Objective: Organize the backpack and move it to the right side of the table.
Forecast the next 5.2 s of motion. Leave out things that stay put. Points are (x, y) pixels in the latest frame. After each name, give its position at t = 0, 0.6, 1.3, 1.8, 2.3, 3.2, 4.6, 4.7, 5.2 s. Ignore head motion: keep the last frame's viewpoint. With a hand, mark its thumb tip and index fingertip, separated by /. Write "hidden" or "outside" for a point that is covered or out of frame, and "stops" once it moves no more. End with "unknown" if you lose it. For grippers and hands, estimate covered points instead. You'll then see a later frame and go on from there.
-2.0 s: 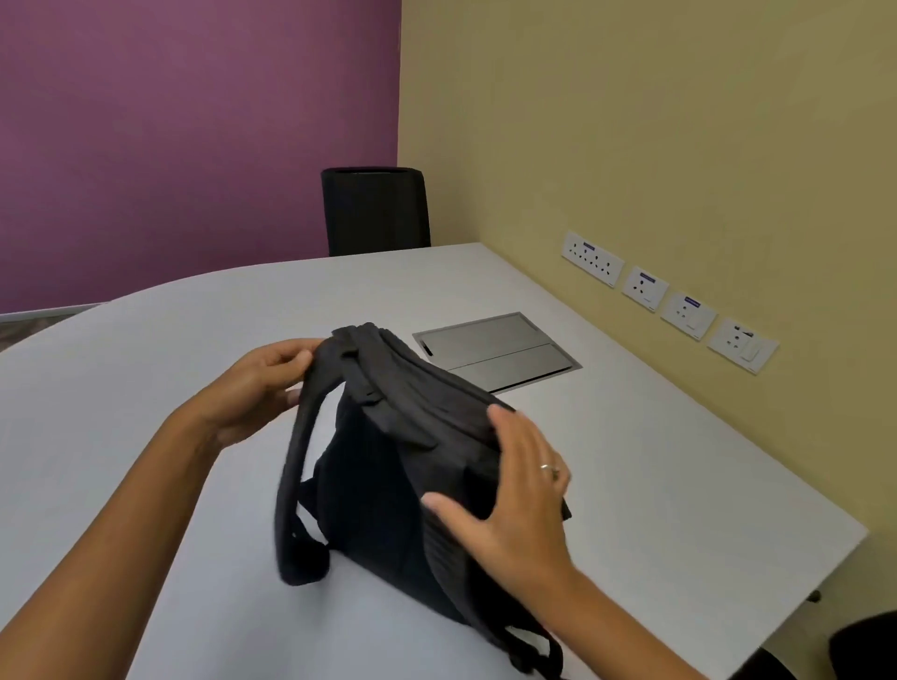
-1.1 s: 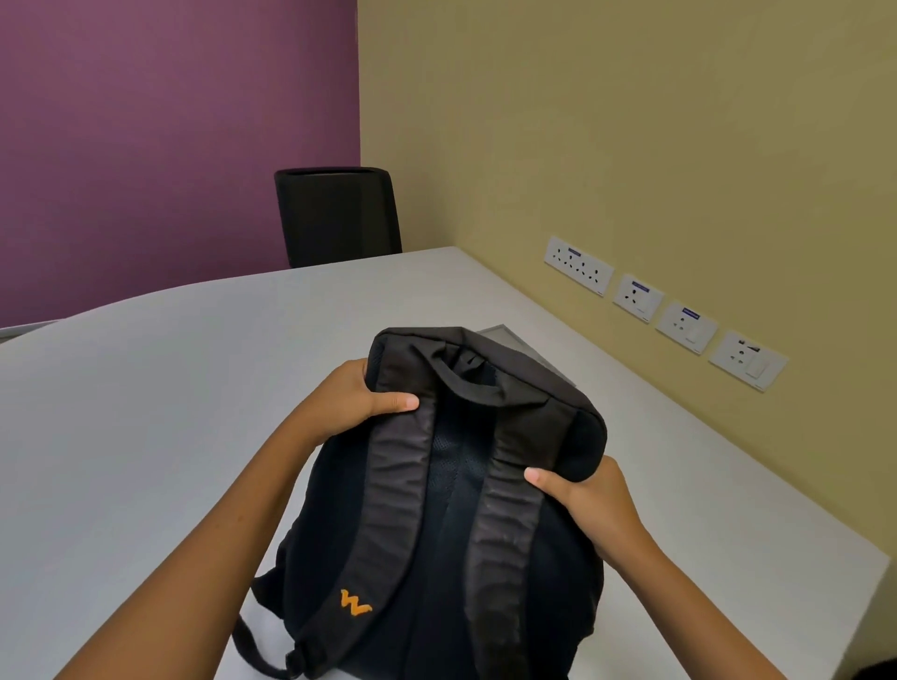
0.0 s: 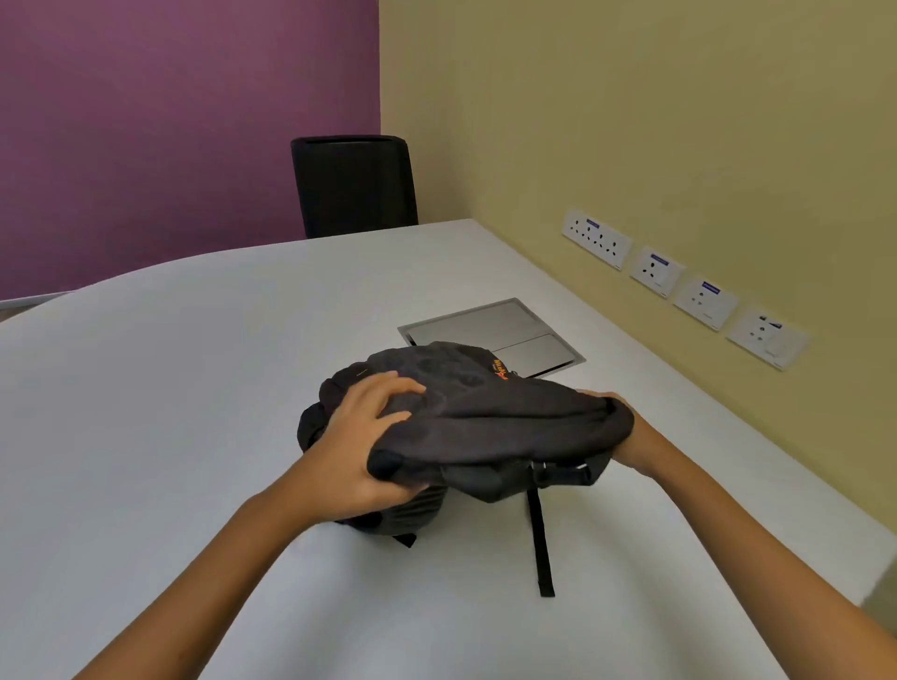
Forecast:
black and orange backpack: (451, 428) (470, 560) (460, 551) (456, 563) (467, 576) (548, 545) (644, 482) stops
left hand: (437, 499)/(444, 429) outside (463, 512)/(455, 445) (456, 511)/(451, 448) (404, 471)/(364, 428) (464, 465)/(435, 455) (536, 633)/(490, 576) outside/(473, 613) outside
right hand: (566, 426)/(553, 412) (608, 619)/(569, 604) (451, 478)/(470, 436) (452, 487)/(474, 447) (450, 567)/(500, 548) (568, 545)/(609, 516) (632, 636)/(657, 607) (623, 678)/(648, 643) outside

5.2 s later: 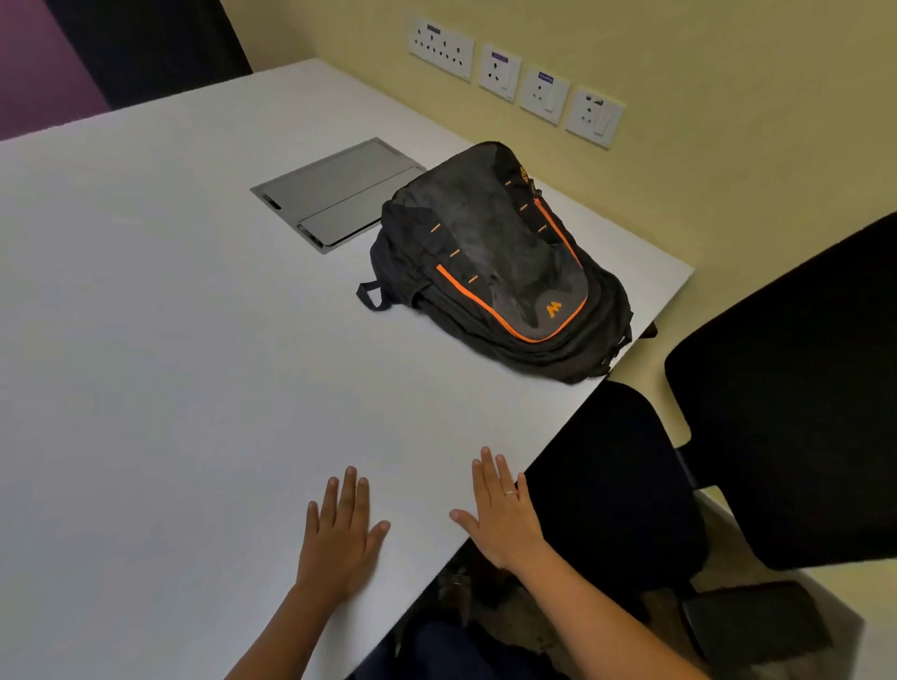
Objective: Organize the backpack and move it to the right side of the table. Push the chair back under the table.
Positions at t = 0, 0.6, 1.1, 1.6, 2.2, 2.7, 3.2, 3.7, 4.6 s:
black office chair: (750, 449) (750, 449) (750, 449) (725, 407) (716, 403) (714, 410) (693, 443) (671, 463) (649, 471)
left hand: (382, 521)/(353, 478) (455, 521)/(440, 486) (775, 512)/(752, 459) outside outside outside outside outside outside
right hand: (455, 506)/(481, 465) (631, 503)/(627, 460) outside outside outside outside outside outside outside

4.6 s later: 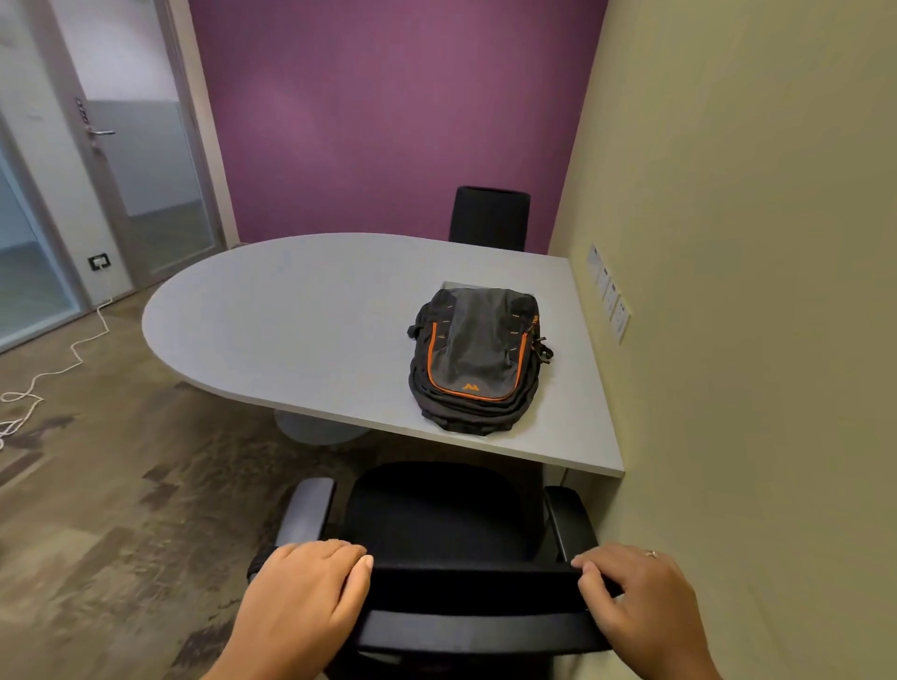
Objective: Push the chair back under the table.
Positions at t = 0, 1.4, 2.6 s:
black office chair: (455, 596) (424, 504) (430, 457)
left hand: (369, 557)/(371, 583) (352, 385)/(338, 410) (371, 350)/(353, 366)
right hand: (588, 566)/(572, 577) (503, 418)/(513, 439) (503, 373)/(511, 391)

